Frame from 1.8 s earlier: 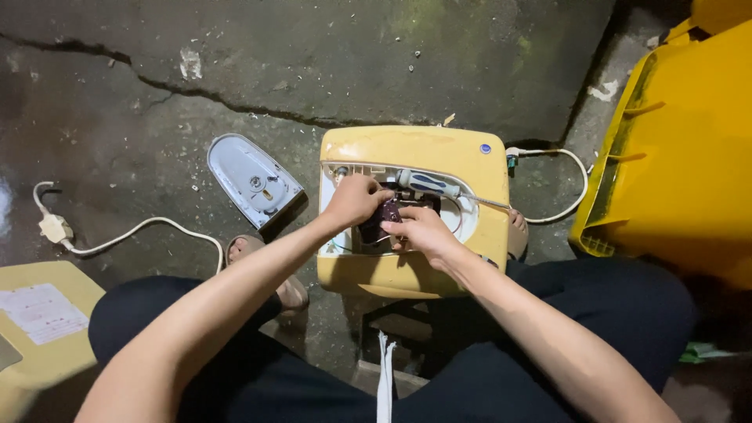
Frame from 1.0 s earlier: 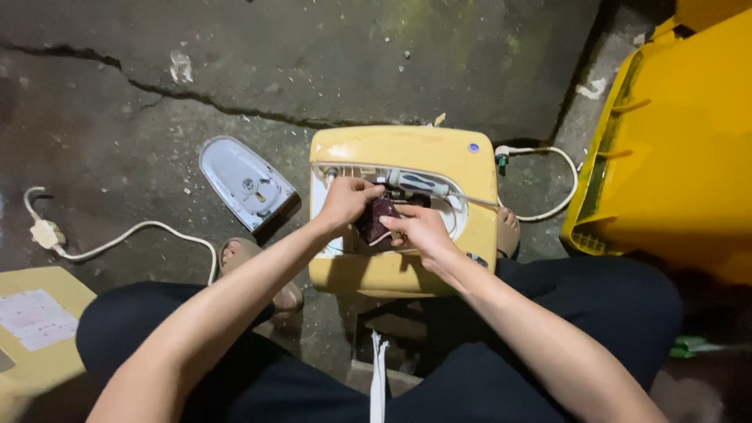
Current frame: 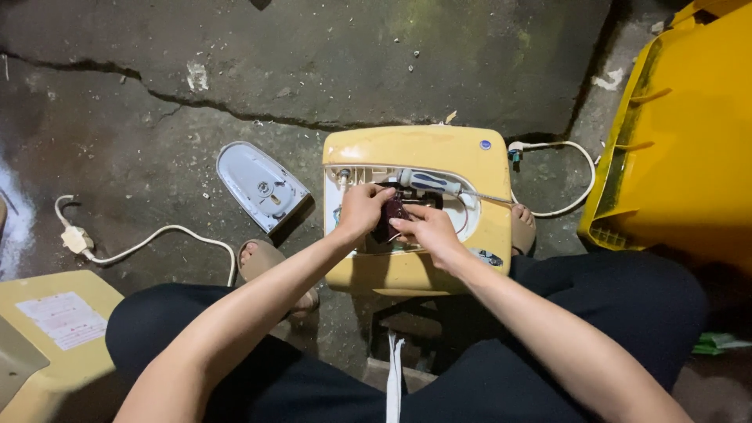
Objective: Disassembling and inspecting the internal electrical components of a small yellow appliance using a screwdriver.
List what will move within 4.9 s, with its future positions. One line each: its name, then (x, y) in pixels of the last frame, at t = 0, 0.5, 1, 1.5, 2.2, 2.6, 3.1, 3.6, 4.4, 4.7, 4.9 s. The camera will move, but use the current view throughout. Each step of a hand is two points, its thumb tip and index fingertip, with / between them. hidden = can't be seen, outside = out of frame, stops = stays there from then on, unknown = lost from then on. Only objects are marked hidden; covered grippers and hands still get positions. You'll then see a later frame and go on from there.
dark maroon electrical module: (389, 220) (390, 219) (389, 217) (391, 222) (390, 220) (389, 224) (397, 221) (394, 222) (397, 222) (404, 228) (398, 218)
left hand: (395, 190)/(393, 194) (394, 190)/(392, 195) (394, 190)/(393, 193) (398, 195)/(394, 195) (395, 196)/(394, 199) (397, 202)/(395, 202) (397, 195)/(395, 197) (396, 193)/(395, 194) (399, 193)/(396, 193) (396, 189)/(391, 195) (379, 183)/(373, 179)
right hand: (391, 221)/(405, 207) (390, 220)/(404, 206) (390, 221)/(398, 205) (398, 228)/(400, 210) (392, 224)/(401, 209) (393, 226)/(400, 212) (395, 226)/(403, 209) (396, 226)/(407, 208) (397, 227)/(406, 210) (414, 235)/(414, 218) (405, 221)/(409, 208)

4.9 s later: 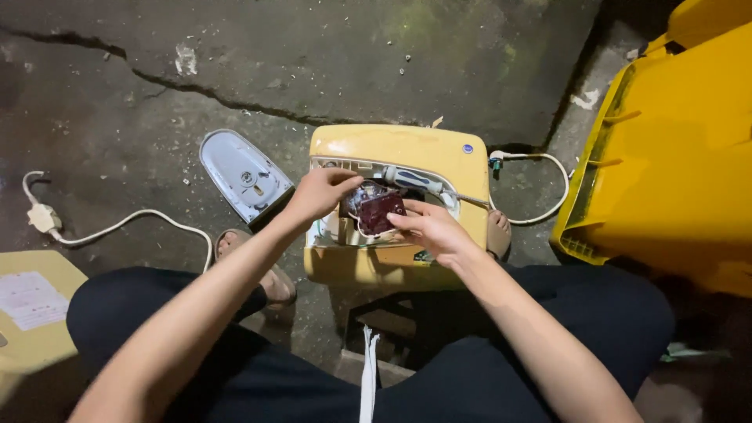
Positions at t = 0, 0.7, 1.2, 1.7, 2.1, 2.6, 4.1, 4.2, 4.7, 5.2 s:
dark maroon electrical module: (381, 214) (372, 197) (369, 190) (365, 189) (365, 188) (375, 185) (392, 189) (390, 183) stops
left hand: (364, 178)/(359, 175) (380, 228)/(372, 222) (377, 210)/(377, 216) (367, 210)/(376, 218) (370, 210)/(378, 229) (372, 206)/(379, 226) (370, 198)/(375, 219) (372, 198)/(374, 218) (367, 191)/(373, 213) (374, 192)/(377, 213)
right hand: (387, 217)/(392, 206) (378, 196)/(383, 197) (371, 193)/(386, 194) (362, 198)/(375, 204) (361, 186)/(373, 196) (366, 172)/(373, 185) (384, 176)/(387, 178) (383, 172)/(389, 179) (386, 168)/(390, 181) (384, 160)/(388, 175)

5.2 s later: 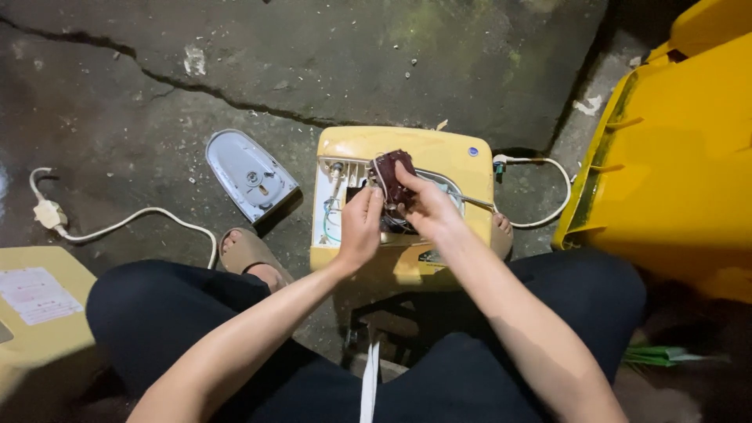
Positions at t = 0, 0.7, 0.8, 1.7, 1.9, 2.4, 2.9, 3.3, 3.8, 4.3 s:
dark maroon electrical module: (395, 177) (393, 173) (397, 177) (418, 186) (422, 187) (423, 185) (472, 151) (463, 152) (421, 164) (399, 167)
left hand: (380, 192)/(382, 212) (378, 187)/(384, 209) (378, 188)/(384, 209) (363, 175)/(366, 176) (399, 206)/(385, 166) (399, 213)/(391, 188) (364, 192)/(365, 181) (328, 197)/(338, 182) (397, 177)/(394, 133) (386, 189)/(376, 137)
right hand: (390, 160)/(393, 176) (391, 157)/(396, 168) (396, 161)/(398, 170) (402, 182)/(413, 175) (412, 188)/(416, 177) (412, 181)/(413, 173) (463, 135)/(468, 144) (465, 134)/(461, 148) (414, 144)/(418, 155) (415, 118)/(393, 141)

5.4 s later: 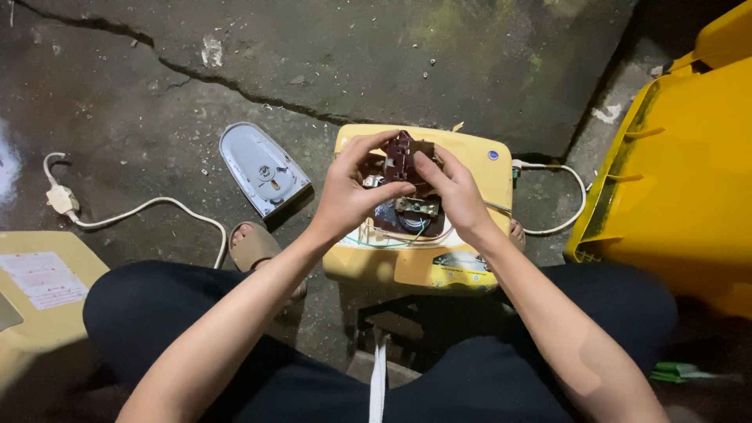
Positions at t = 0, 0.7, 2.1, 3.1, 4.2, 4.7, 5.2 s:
dark maroon electrical module: (407, 162) (418, 169) (419, 165) (416, 169) (415, 171) (414, 192) (395, 218)
left hand: (412, 188)/(394, 127) (413, 202)/(398, 140) (417, 204)/(395, 153) (414, 207)/(393, 144) (396, 207)/(408, 206) (396, 221)/(404, 222) (387, 255)/(393, 256)
right hand: (416, 155)/(412, 144) (406, 179)/(420, 152) (405, 186)/(422, 149) (415, 179)/(411, 151) (410, 202)/(421, 133) (412, 220)/(419, 161) (413, 229)/(395, 183)

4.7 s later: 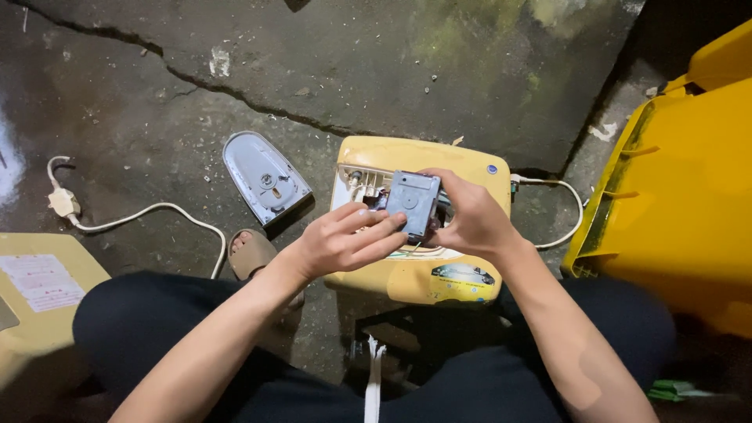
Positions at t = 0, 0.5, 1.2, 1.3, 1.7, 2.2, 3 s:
dark maroon electrical module: (412, 206) (394, 230) (372, 230) (363, 215) (251, 202) (250, 178) (270, 174)
left hand: (394, 234)/(402, 234) (385, 267)/(391, 268) (372, 253)/(363, 214) (355, 231)/(341, 199) (250, 200)/(235, 212) (242, 188)/(247, 189) (351, 193)/(357, 183)
right hand: (410, 233)/(418, 175) (411, 241)/(394, 196) (366, 258)/(381, 219) (366, 238)/(383, 195) (398, 196)/(415, 173) (435, 183)/(451, 170) (446, 208)/(445, 193)

